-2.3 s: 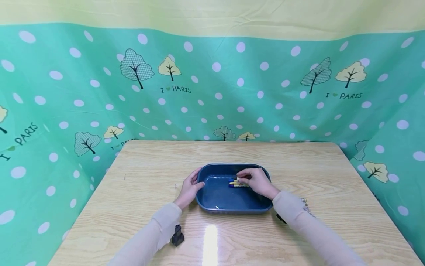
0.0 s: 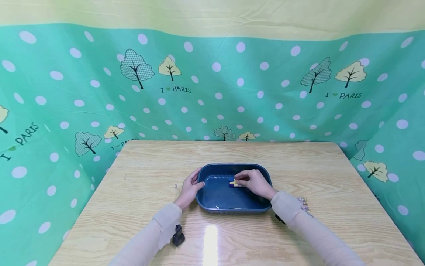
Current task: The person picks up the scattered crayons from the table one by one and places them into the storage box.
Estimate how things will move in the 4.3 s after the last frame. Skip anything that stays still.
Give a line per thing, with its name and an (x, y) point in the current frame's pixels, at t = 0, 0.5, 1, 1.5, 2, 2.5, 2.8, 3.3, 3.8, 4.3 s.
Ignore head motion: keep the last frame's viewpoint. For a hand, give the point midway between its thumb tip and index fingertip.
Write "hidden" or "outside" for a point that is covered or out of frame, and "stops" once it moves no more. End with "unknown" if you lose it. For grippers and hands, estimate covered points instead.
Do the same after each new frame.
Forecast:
green crayon: hidden hidden (294, 200) (294, 200) (294, 200) (294, 200) (294, 199) (293, 198) (291, 193) (285, 181)
right hand: (234, 181) (247, 177) (269, 175) (281, 186) (289, 192) (294, 195) (293, 196) (291, 198) (289, 194) (283, 182)

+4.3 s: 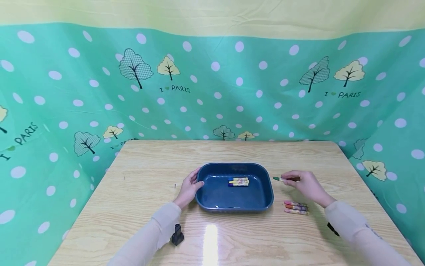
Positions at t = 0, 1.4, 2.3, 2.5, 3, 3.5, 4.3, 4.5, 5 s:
green crayon: (284, 180) (247, 179) (238, 186) (238, 186) (240, 196) stops
right hand: (282, 181) (244, 180) (234, 187) (234, 187) (235, 185) (234, 184) (253, 179) (265, 178) (283, 186)

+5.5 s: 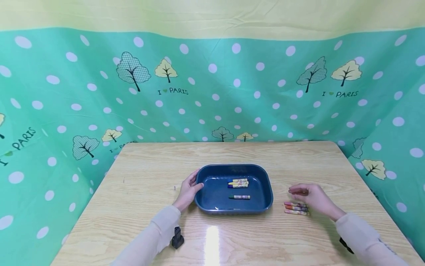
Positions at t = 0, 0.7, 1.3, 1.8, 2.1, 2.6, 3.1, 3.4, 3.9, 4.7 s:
bright pink crayon: (295, 204) (296, 202) (296, 201) (291, 190) (281, 182) (257, 178) (242, 181) (240, 182) (238, 187) (239, 189)
right hand: (290, 195) (293, 201) (294, 202) (289, 191) (278, 183) (255, 178) (238, 181) (234, 184) (232, 187) (234, 184)

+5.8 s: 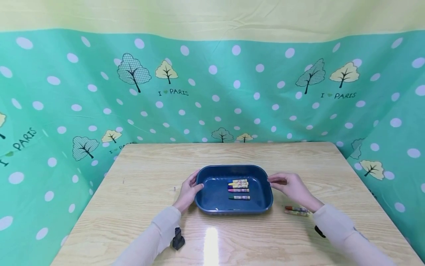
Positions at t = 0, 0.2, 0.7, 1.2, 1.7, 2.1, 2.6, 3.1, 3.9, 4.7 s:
orange crayon: (296, 209) (296, 209) (296, 209) (296, 209) (296, 208) (295, 207) (286, 189) (268, 179) (243, 180) (238, 186)
right hand: (268, 184) (275, 186) (287, 198) (293, 206) (294, 207) (293, 207) (285, 190) (265, 181) (241, 181) (234, 187)

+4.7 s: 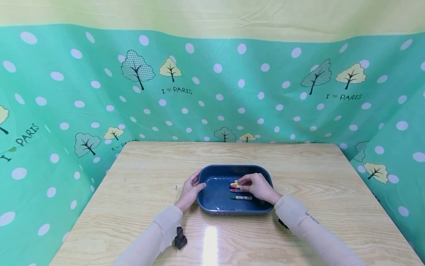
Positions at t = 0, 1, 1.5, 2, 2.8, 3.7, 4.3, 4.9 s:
pale pink crayon: (298, 215) (298, 215) (298, 215) (298, 215) (298, 215) (298, 216) (297, 214) (295, 188)
right hand: (237, 187) (237, 188) (239, 183) (260, 182) (292, 196) (298, 216) (298, 214) (296, 190)

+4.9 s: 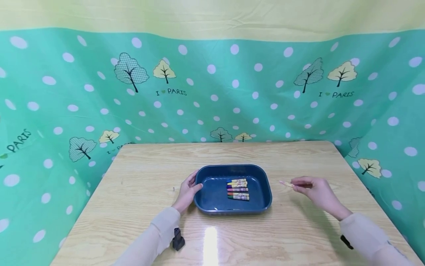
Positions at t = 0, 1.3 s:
pale pink crayon: (290, 185) (247, 180)
right hand: (292, 187) (248, 181)

